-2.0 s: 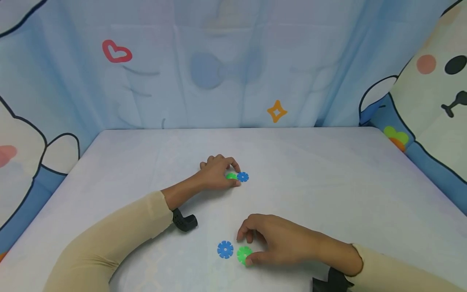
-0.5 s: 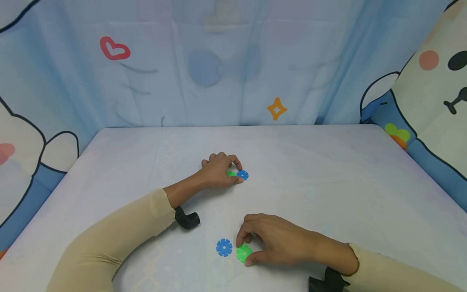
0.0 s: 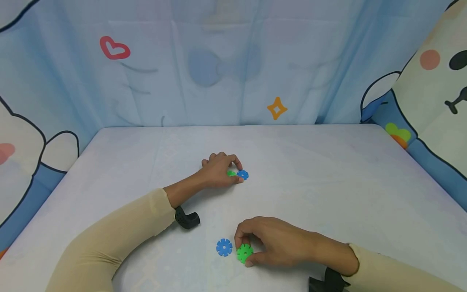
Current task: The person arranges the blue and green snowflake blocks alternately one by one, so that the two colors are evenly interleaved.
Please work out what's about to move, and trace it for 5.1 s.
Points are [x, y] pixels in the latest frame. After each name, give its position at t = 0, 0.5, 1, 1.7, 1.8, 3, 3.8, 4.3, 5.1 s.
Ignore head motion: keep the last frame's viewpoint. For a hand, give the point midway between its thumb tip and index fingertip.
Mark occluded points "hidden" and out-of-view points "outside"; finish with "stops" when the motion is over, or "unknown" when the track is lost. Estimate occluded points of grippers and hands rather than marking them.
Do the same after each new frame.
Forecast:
green snowflake block: [244, 253] [243, 254] [243, 254] [252, 211] [253, 203] [255, 172] stops
right hand: [255, 254] [252, 255] [252, 255] [260, 212] [262, 205] [265, 173] stops

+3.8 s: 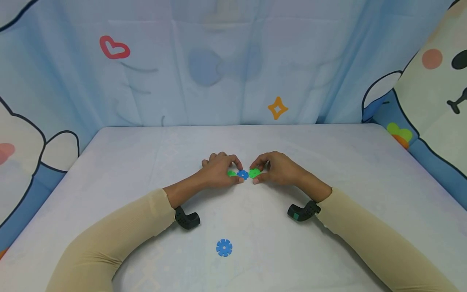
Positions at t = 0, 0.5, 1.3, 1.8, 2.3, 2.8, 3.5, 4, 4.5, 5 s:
left hand: [254, 174] [255, 174] [255, 174] [255, 174] [254, 174] [257, 174] [265, 173] stops
right hand: [265, 175] [264, 174] [266, 173] [266, 174] [265, 173] [265, 173] [272, 173] [273, 173] [259, 225] [234, 246]

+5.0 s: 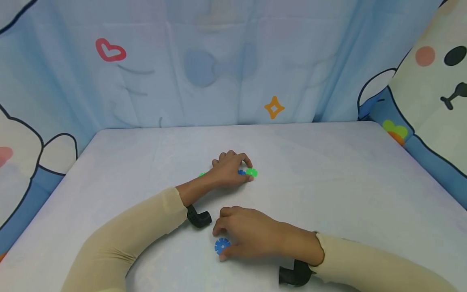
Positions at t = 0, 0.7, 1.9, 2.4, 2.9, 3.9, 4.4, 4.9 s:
blue snowflake block: [223, 247] [222, 247] [222, 257] [222, 256] [221, 257] [220, 265] [218, 267] [223, 232]
right hand: [232, 244] [235, 249] [235, 257] [234, 257] [233, 257] [233, 265] [231, 265] [236, 231]

